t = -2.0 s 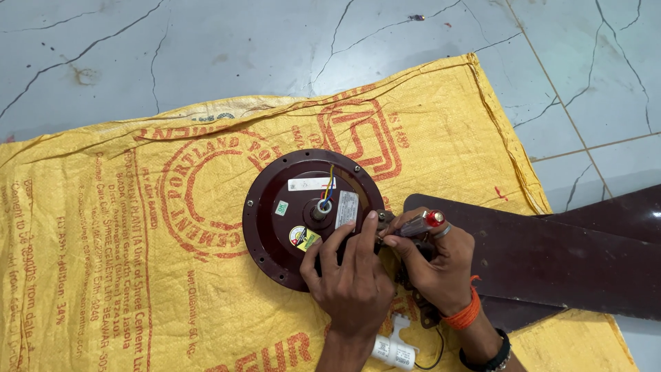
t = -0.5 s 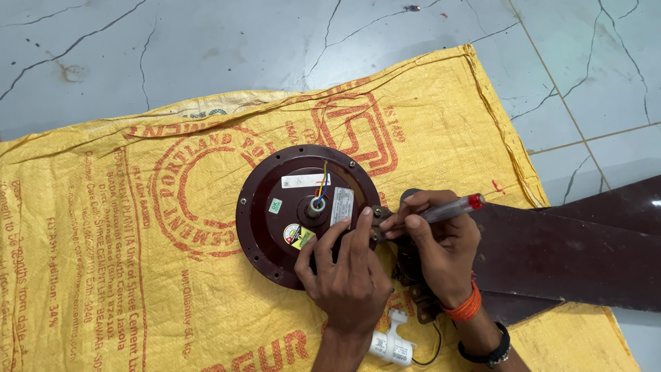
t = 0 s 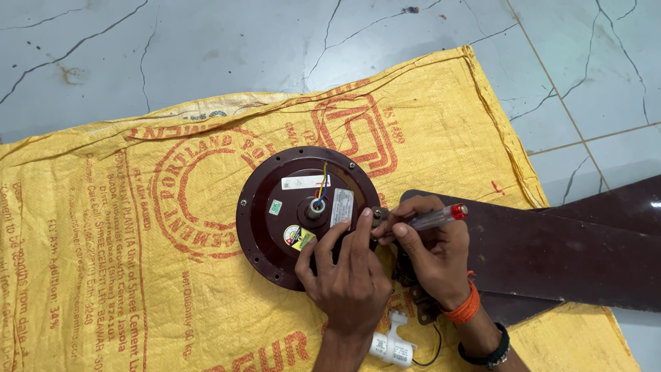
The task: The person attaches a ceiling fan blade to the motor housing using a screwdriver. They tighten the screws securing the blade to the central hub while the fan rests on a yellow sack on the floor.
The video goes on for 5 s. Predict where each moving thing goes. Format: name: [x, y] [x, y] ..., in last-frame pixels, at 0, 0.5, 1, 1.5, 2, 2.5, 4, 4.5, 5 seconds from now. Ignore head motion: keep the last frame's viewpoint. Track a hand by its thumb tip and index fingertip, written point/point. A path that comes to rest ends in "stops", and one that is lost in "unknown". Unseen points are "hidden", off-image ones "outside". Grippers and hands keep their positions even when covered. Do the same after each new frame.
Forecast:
red-capped tester screwdriver: [428, 220] [426, 220] [426, 221] [426, 218] [424, 219] [423, 220] [415, 211] [416, 222] [423, 216]
left hand: [360, 240]/[363, 209] [361, 239]/[364, 208] [359, 239]/[363, 209] [360, 239]/[362, 209] [360, 241]/[360, 211] [375, 237]/[371, 213] [381, 234]/[370, 211] stops
right hand: [396, 225]/[395, 212] [392, 226]/[393, 213] [396, 226]/[394, 213] [395, 225]/[392, 218] [392, 226]/[392, 221] [387, 227]/[393, 223] [392, 226]/[395, 214] [384, 232]/[395, 220] [396, 228]/[396, 204]

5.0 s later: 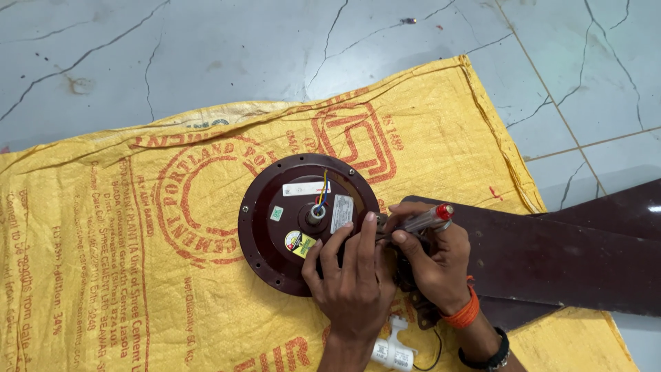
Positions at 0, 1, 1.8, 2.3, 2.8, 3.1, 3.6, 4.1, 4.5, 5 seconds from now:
right hand: [394, 233]/[394, 209] [386, 237]/[390, 231] [384, 236]/[392, 228] [383, 238]/[390, 225] [384, 236]/[388, 223] [386, 235]/[389, 222] [387, 236]/[389, 223] [386, 237]/[389, 230] [384, 236]/[387, 227] [387, 235]/[387, 225]

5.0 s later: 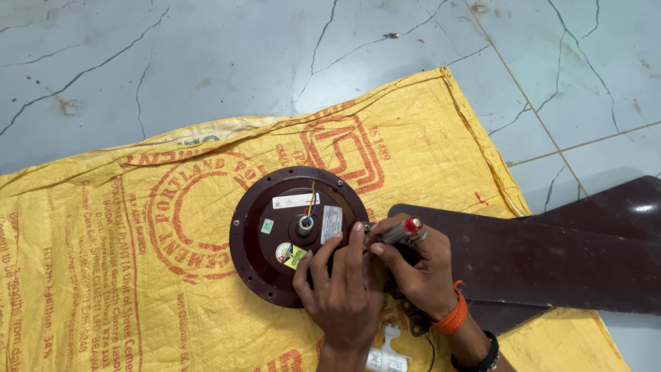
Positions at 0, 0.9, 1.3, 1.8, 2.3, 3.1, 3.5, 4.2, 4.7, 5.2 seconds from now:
left hand: [375, 249]/[357, 225] [373, 249]/[357, 224] [374, 251]/[359, 225] [361, 258]/[359, 227] [355, 262]/[356, 226] stops
right hand: [375, 244]/[375, 234] [378, 241]/[376, 226] [381, 241]/[379, 225] [375, 243]/[377, 234] [374, 245]/[378, 239] [374, 244]/[379, 234] [380, 242]/[381, 213] [376, 244]/[376, 231] [378, 245]/[377, 227] [373, 247]/[380, 244]

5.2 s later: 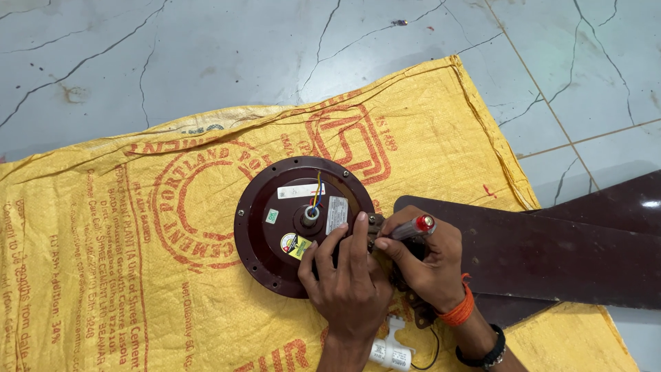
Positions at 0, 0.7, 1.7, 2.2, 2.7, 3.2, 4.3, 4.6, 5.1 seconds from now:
red-capped tester screwdriver: [408, 228] [411, 226] [436, 219] [435, 220] [416, 235] [390, 255] [406, 238] [404, 219] [407, 219]
maroon fan blade: [534, 257] [534, 257] [530, 259] [531, 259] [534, 258] [534, 259] [522, 198] [499, 157] [465, 119]
left hand: [357, 250]/[360, 215] [359, 250]/[361, 215] [358, 248]/[360, 216] [358, 248]/[362, 217] [359, 249]/[363, 218] [378, 249]/[363, 221] [380, 262]/[386, 236] [385, 266]/[397, 246] [393, 273]/[403, 255]
right hand: [379, 238]/[385, 235] [381, 234]/[388, 229] [406, 215]/[404, 209] [404, 216]/[401, 206] [388, 221]/[388, 206] [379, 246]/[381, 239] [388, 242]/[392, 229] [384, 233]/[388, 221] [388, 226]/[386, 200]

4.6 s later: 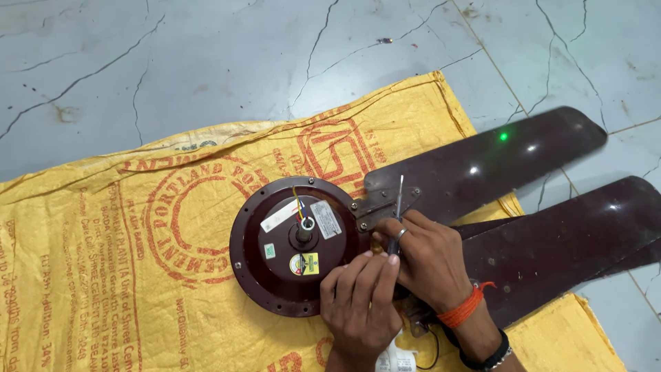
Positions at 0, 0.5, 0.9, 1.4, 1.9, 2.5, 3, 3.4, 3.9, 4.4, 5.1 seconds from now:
red-capped tester screwdriver: [396, 227] [398, 228] [404, 231] [406, 268] [402, 277] [396, 297] [391, 293] [394, 290] [397, 277] [398, 276] [395, 282]
maroon fan blade: [483, 167] [450, 131] [442, 130] [445, 131] [445, 131] [445, 133] [442, 133] [439, 130] [438, 127] [438, 125] [438, 108]
left hand: [378, 275]/[390, 255] [387, 281]/[396, 264] [382, 291]/[388, 272] [382, 306]/[391, 285] [331, 300]/[340, 277] [261, 289]/[242, 265] [248, 280]/[229, 255] [243, 284]/[231, 260] [245, 288]/[233, 261] [242, 284]/[227, 261] [239, 282]/[219, 256]
right hand: [376, 241]/[380, 230] [380, 235]/[378, 209] [380, 232]/[385, 219] [397, 289]/[389, 264] [405, 291]/[384, 267] [397, 314]/[383, 296] [404, 314]/[376, 290] [396, 314]/[380, 292] [371, 285]/[375, 255] [376, 288]/[381, 270] [372, 292]/[377, 273]

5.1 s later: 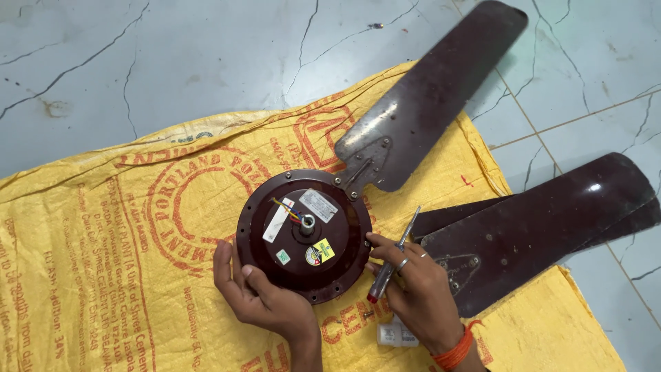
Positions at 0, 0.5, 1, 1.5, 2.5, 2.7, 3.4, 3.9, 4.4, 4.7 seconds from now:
red-capped tester screwdriver: [391, 262] [378, 266] [386, 264] [390, 264] [426, 246] [428, 252] [435, 267] [428, 266] [424, 250] [429, 242]
round maroon fan motor housing: [304, 237] [308, 237] [313, 239] [311, 237] [313, 232] [312, 233] [318, 231] [316, 234] [319, 232] [321, 232]
maroon fan blade: [432, 96] [337, 66] [256, 75] [278, 75] [207, 81] [214, 82] [240, 76] [233, 70] [261, 73] [265, 74]
maroon fan blade: [537, 232] [537, 232] [537, 232] [537, 232] [534, 231] [534, 231] [545, 227] [544, 227] [546, 222] [545, 221]
left hand: [244, 268]/[223, 244] [285, 288]/[279, 257] [338, 286]/[313, 261] [264, 273]/[254, 256] [311, 279]/[331, 247] [308, 277]/[328, 247] [315, 264]/[336, 251] [360, 279]/[374, 265] [351, 279]/[369, 259] [350, 278]/[367, 256]
right hand: [370, 273]/[374, 255] [363, 275]/[366, 259] [377, 275]/[372, 253] [389, 280]/[369, 229] [406, 249]/[409, 233] [404, 267]/[408, 248] [426, 309]/[418, 260] [425, 305]/[413, 263] [420, 283]/[404, 250] [421, 271]/[411, 244]

